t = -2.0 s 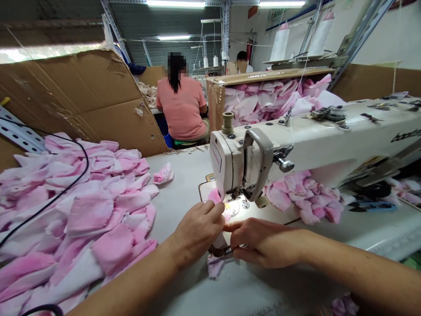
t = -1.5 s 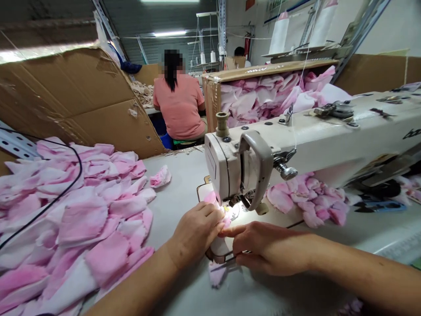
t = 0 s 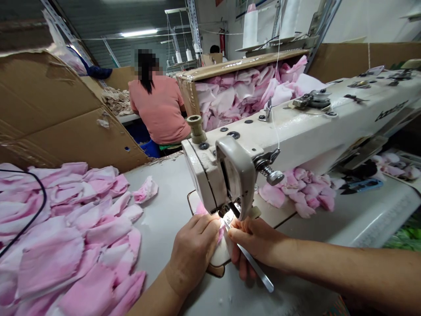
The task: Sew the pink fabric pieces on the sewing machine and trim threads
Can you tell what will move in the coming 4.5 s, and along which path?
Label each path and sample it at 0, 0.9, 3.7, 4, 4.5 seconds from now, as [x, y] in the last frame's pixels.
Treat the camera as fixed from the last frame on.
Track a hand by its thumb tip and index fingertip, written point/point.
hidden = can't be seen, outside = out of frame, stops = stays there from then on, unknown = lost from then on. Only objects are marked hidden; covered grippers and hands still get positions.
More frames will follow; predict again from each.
pink and white fabric piece: [210, 219] [212, 219] hidden [200, 209] [201, 210]
metal tweezers: [249, 258] [253, 255] hidden hidden [240, 223]
right hand: [230, 240]/[234, 257] [233, 239]/[237, 256] [253, 222]/[247, 232] [259, 220]/[261, 230] [256, 223]/[256, 228]

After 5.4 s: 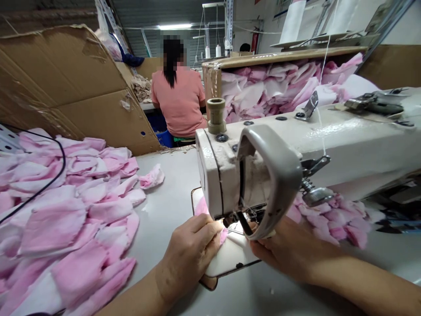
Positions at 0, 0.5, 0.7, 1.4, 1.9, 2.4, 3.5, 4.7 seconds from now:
pink and white fabric piece: [205, 212] [204, 211] [203, 211] [200, 208] [200, 207] [201, 206] [211, 221] [212, 231]
metal tweezers: [239, 233] [241, 233] [242, 233] [238, 229] [236, 226] [238, 231] [238, 235] [235, 233]
left hand: [220, 233]/[226, 232] [220, 233]/[224, 233] [222, 238]/[229, 232] [215, 240]/[221, 240] [215, 238]/[225, 237] [211, 230]/[217, 239] [216, 236]/[225, 241] [218, 232]/[214, 238]
right hand: [256, 240]/[252, 244] [260, 240]/[259, 249] [259, 240]/[258, 247] [259, 234]/[258, 241] [254, 231]/[253, 236] [258, 226]/[257, 231] [256, 232]/[267, 251] [250, 230]/[256, 240]

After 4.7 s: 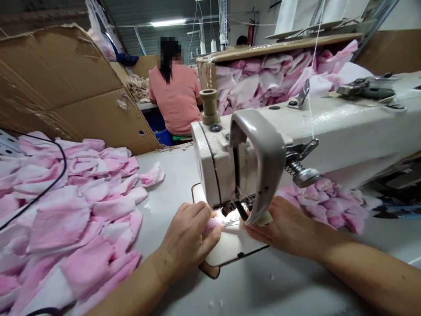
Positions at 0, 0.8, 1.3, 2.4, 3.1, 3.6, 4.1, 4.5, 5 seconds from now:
pink and white fabric piece: [212, 224] [219, 227] [218, 220] [214, 228] [215, 228] [223, 227] [227, 232] [219, 228] [213, 219]
metal tweezers: [235, 225] [237, 229] [237, 225] [232, 237] [234, 237] [236, 237] hidden hidden hidden
left hand: [218, 224]/[215, 230] [218, 224]/[220, 234] [223, 225]/[226, 227] [218, 224]/[221, 226] [218, 224]/[221, 227] [219, 234]/[232, 232] [224, 238]/[232, 231] [223, 231]/[231, 226] [218, 225]/[221, 229]
right hand: [250, 221]/[255, 230] [254, 226]/[260, 239] [251, 222]/[260, 235] [251, 232]/[260, 243] [254, 231]/[260, 241] [255, 232]/[260, 243] [264, 213]/[270, 223] [257, 215]/[259, 222] [258, 213]/[257, 219]

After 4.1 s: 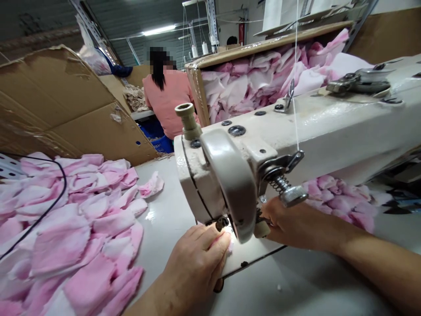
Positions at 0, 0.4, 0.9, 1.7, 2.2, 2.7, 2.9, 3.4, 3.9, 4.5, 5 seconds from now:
pink and white fabric piece: [228, 241] [221, 238] [214, 228] [215, 234] [226, 236] [226, 236] [224, 237] [218, 232] [198, 211] [212, 226] [200, 213]
left hand: [225, 249]/[234, 241] [224, 241]/[232, 235] [219, 235]/[223, 238] [220, 236]/[214, 238] [218, 235]/[223, 235] [221, 244]/[233, 237] [221, 242]/[233, 232] [222, 241]/[230, 230] [230, 243]/[228, 235] [218, 232]/[223, 231] [231, 251]/[229, 233]
right hand: [266, 219]/[273, 230] [259, 220]/[262, 229] [260, 218]/[260, 224] [246, 229]/[255, 237] [248, 234]/[263, 246] [252, 235]/[266, 246] [257, 224]/[271, 233] [256, 215]/[266, 226] [257, 222]/[263, 229] [251, 231]/[253, 238] [250, 234]/[253, 241]

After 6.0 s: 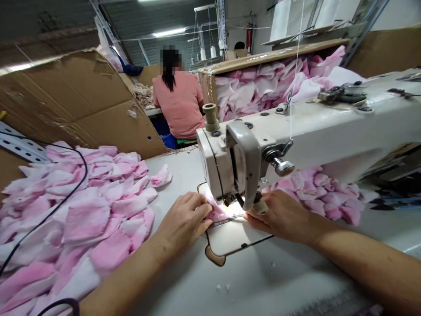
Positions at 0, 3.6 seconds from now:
pink and white fabric piece: [214, 209] [223, 224]

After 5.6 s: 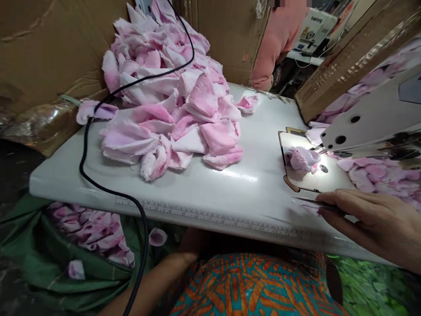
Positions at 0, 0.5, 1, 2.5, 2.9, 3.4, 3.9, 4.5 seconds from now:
metal tweezers: [319, 205] [333, 197] [346, 213] [369, 199] [373, 201] [376, 202] [362, 202] [367, 193]
small pale pink fabric scrap: [309, 207] [309, 207] [309, 207] [247, 188] [249, 190] [250, 193] stops
right hand: [325, 212]/[318, 205] [341, 201]/[332, 195] [355, 215]/[342, 208] [389, 211]/[378, 203] [397, 209]/[378, 208] [403, 208]/[387, 213] [387, 211]/[378, 215] [393, 201]/[375, 200]

